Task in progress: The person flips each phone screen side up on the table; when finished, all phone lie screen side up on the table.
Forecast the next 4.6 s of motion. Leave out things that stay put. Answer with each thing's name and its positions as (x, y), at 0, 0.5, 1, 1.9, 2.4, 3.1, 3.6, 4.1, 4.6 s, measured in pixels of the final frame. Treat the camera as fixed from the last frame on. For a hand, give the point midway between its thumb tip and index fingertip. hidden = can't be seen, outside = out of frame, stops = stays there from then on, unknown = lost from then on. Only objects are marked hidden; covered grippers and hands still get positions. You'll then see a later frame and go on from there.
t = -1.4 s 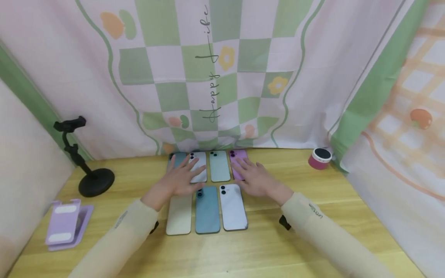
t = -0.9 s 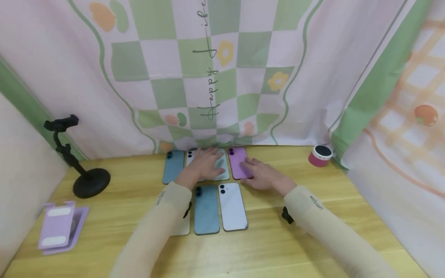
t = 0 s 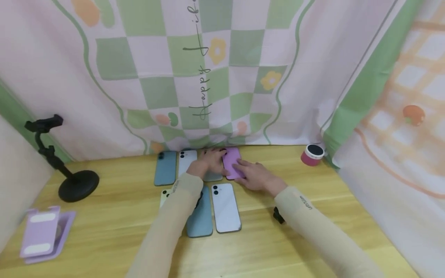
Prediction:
left hand: (238, 161) (238, 159) (235, 148) (233, 150) (234, 149) (239, 150) (242, 145) (244, 158) unknown
right hand: (244, 172) (243, 171) (244, 169) (245, 169) (249, 159) (244, 163) (252, 163) (259, 165) (254, 168)

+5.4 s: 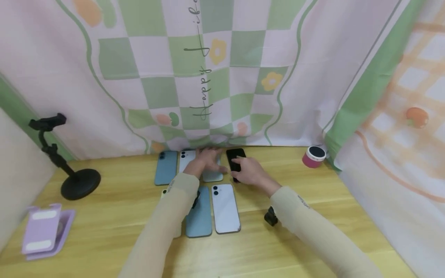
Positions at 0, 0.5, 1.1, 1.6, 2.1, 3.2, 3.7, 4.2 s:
left hand: (235, 158) (222, 160) (220, 161) (219, 153) (216, 147) (212, 150) (217, 147) (226, 144)
right hand: (240, 166) (221, 173) (221, 175) (220, 173) (222, 172) (225, 167) (227, 162) (227, 164)

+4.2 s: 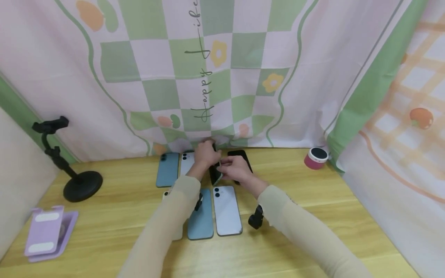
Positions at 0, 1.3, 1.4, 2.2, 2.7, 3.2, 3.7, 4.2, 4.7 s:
left hand: (227, 146) (223, 165) (223, 165) (220, 161) (202, 160) (197, 161) (194, 154) (195, 151) (193, 156)
right hand: (228, 165) (229, 173) (229, 173) (226, 173) (204, 177) (199, 178) stops

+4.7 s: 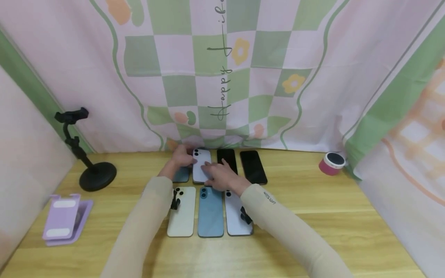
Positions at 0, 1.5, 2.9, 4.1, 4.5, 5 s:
left hand: (205, 154) (215, 153) (211, 164) (191, 156) (188, 158) (187, 157)
right hand: (212, 175) (215, 165) (215, 175) (197, 171) (190, 176) (189, 176)

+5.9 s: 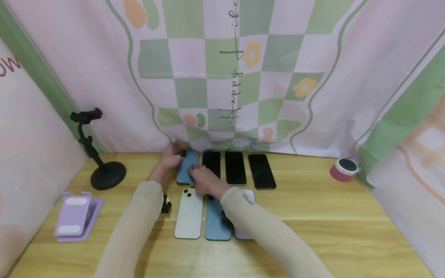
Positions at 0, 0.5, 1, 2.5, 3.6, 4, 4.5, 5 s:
left hand: (188, 150) (189, 156) (190, 152) (198, 158) (195, 165) (199, 158) (235, 179) (248, 199)
right hand: (197, 176) (198, 176) (200, 166) (208, 173) (202, 180) (209, 168) (233, 195) (253, 229)

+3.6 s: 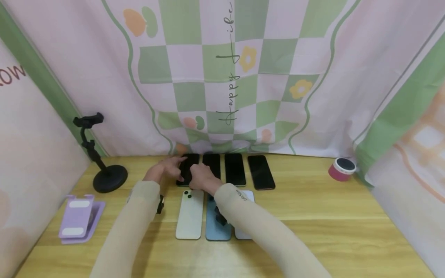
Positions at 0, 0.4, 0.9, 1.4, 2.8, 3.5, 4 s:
left hand: (195, 167) (198, 159) (234, 179) (247, 199) (249, 191) (248, 195) (248, 187)
right hand: (202, 181) (208, 170) (232, 195) (252, 228) (252, 227) (251, 227) (258, 208)

